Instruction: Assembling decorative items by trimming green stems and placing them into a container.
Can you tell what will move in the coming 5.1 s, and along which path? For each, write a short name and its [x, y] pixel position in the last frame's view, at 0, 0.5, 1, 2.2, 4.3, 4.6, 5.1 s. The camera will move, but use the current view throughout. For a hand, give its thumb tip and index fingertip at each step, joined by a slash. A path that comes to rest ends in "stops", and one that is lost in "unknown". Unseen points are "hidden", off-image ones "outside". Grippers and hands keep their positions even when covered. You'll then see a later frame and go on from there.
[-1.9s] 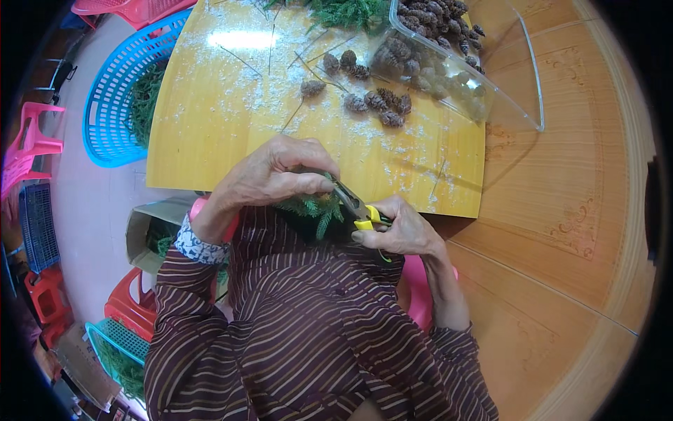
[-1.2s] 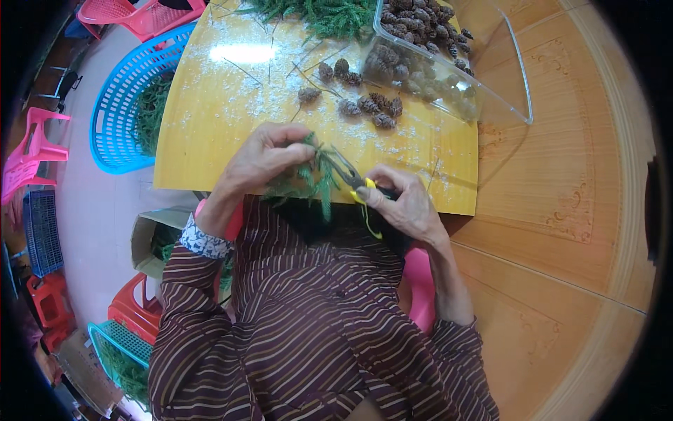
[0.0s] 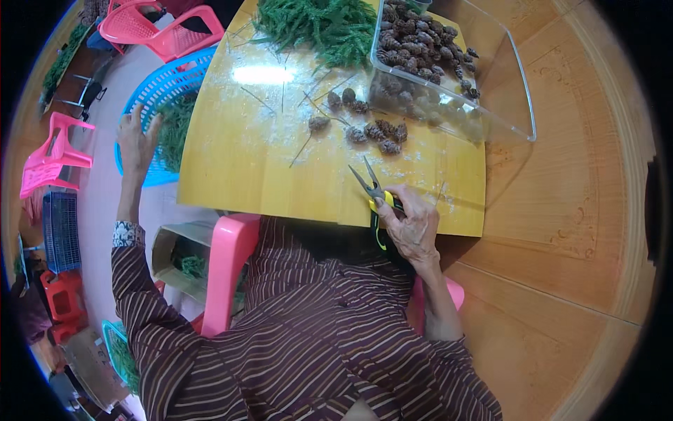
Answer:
yellow and black pliers: [379, 197] [378, 202] [379, 205] [372, 205] [379, 178] stops
left hand: [153, 117]/[150, 110] [334, 130]/[346, 114] [324, 129]/[336, 112] [393, 157]/[403, 147] unknown
right hand: [379, 203]/[389, 195] [379, 206]/[390, 197] [378, 210]/[390, 201] [376, 210]/[388, 201] [400, 173]/[400, 172] [417, 181]/[420, 175] [422, 195]/[426, 188]

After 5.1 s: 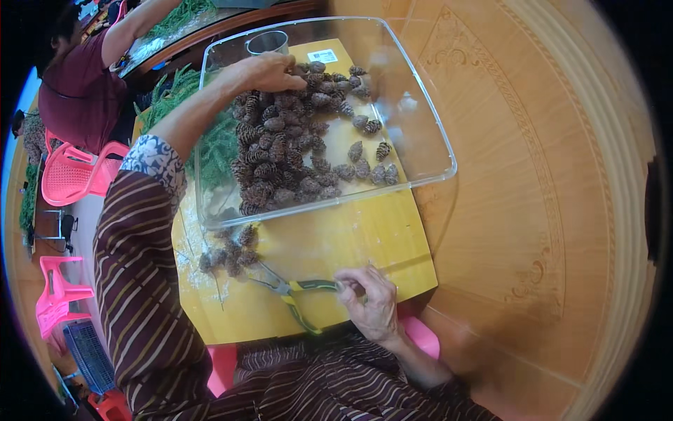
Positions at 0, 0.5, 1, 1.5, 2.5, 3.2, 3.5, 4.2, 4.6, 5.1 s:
left hand: [299, 80]/[289, 68] [319, 42]/[316, 36] [277, 142]/[276, 116] [275, 146]/[261, 141] [267, 185]/[262, 179] [290, 208]/[288, 207] [292, 138]/[295, 128] [255, 138]/[267, 123] [194, 216]/[197, 208] [193, 222]/[195, 213]
right hand: [340, 285]/[343, 277] [338, 288]/[338, 279] [339, 288]/[339, 281] [339, 288]/[338, 282] [339, 289]/[339, 282] [337, 292]/[339, 283] [337, 292]/[338, 284] [348, 267]/[348, 263] [361, 234]/[356, 245] [350, 233]/[347, 242]

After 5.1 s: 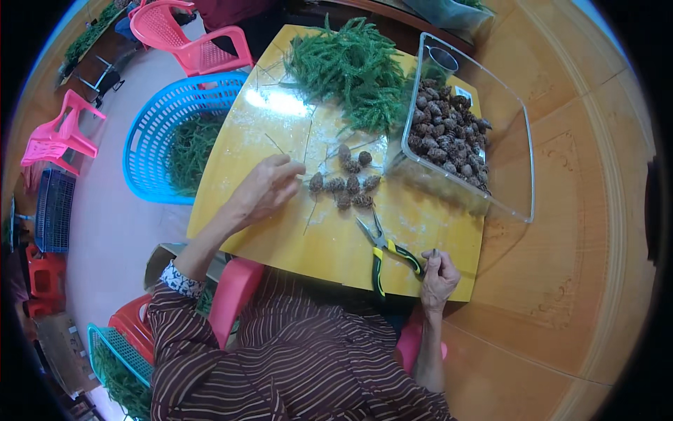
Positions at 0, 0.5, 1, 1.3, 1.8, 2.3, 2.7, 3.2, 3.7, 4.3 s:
left hand: [293, 180]/[297, 170] [265, 165]/[268, 155] [304, 160]/[307, 151] [338, 144]/[330, 143] [335, 146]/[330, 145] [317, 140]/[315, 141] [331, 146]/[329, 148] [324, 141]/[318, 141] [276, 141]/[275, 139] [291, 152]/[287, 149]
right hand: [433, 251]/[426, 256] [427, 253]/[421, 258] [422, 262]/[415, 264] [419, 265]/[412, 267] [412, 269]/[410, 271] [417, 266]/[411, 269] [413, 265]/[408, 268] [415, 266]/[407, 268] [367, 274]/[367, 272] [339, 260]/[341, 258]

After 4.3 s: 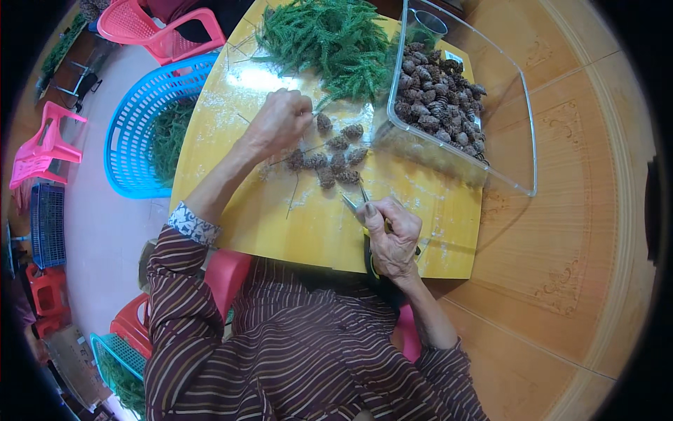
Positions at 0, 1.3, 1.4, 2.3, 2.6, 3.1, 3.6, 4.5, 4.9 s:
small brown pine cone: [296, 160] [296, 160] [296, 160] [352, 191] [352, 195] [354, 190] [329, 179] [335, 192] [339, 192]
thin piece of wire: hidden [370, 189] [373, 192] hidden hidden hidden [350, 187] [345, 197] [340, 185]
left hand: [309, 116]/[304, 114] [343, 218]/[346, 227] [318, 190]/[326, 180] [337, 200]/[348, 182] [341, 205]/[357, 187] [343, 184]/[352, 184] [321, 180]/[333, 172] [326, 193]/[339, 179] [330, 195]/[342, 182]
right hand: [367, 207]/[366, 210] [360, 201]/[351, 197] [371, 194]/[357, 192] [363, 196]/[349, 198] [361, 196]/[348, 204] [360, 197]/[347, 193] [352, 196]/[343, 194] [349, 200]/[339, 200] [345, 202]/[337, 202]

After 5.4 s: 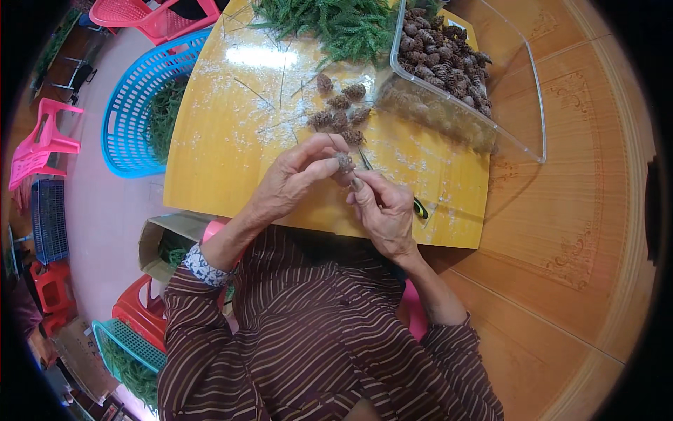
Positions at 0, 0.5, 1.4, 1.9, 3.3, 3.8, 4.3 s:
small brown pine cone: [344, 164] [349, 168] [345, 166] [343, 166] [351, 193] [345, 193] [346, 196]
thin piece of wire: [346, 166] [350, 165] [348, 163] [347, 162] [359, 182] [362, 169] [354, 185]
left hand: [335, 167]/[347, 151] [340, 173]/[348, 152] [336, 168]/[344, 151] [335, 169]/[340, 151] [347, 190]/[361, 190] [343, 178]/[358, 197] [342, 181]/[357, 199]
right hand: [354, 183]/[345, 178] [356, 181]/[342, 186] [355, 182]/[336, 189] [353, 184]/[330, 191] [357, 188]/[358, 180] [361, 182]/[358, 175] [355, 194]/[360, 185]

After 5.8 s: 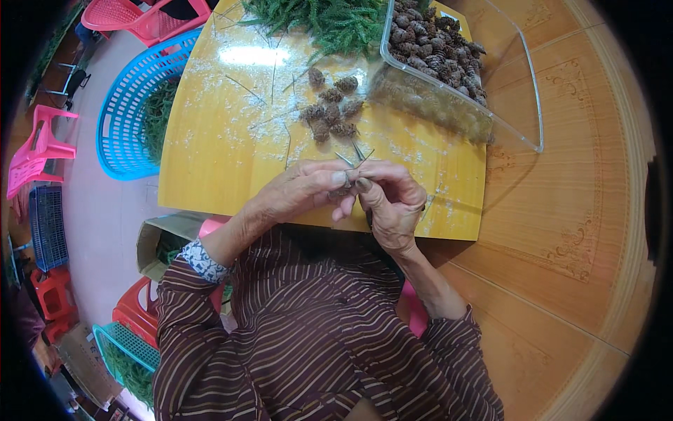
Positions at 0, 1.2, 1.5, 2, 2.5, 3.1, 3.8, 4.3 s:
small brown pine cone: [343, 186] [344, 193] [345, 200] [346, 192] [349, 192] [349, 188] [348, 191] [354, 179]
thin piece of wire: [363, 161] [355, 190] [355, 195] [351, 190] [352, 185] [353, 179] [352, 182] [356, 167]
left hand: [340, 174]/[358, 189] [340, 187]/[349, 205] [341, 193]/[350, 214] [338, 184]/[354, 205] [344, 187]/[352, 207] [346, 181]/[356, 200] [345, 183]/[354, 204] [350, 190]/[347, 174]
right hand: [362, 186]/[365, 179] [356, 191]/[360, 167] [354, 214]/[347, 183] [351, 201]/[354, 178] [353, 196]/[355, 180] [355, 181]/[362, 174] [352, 182]/[360, 186] [361, 164]/[366, 178]

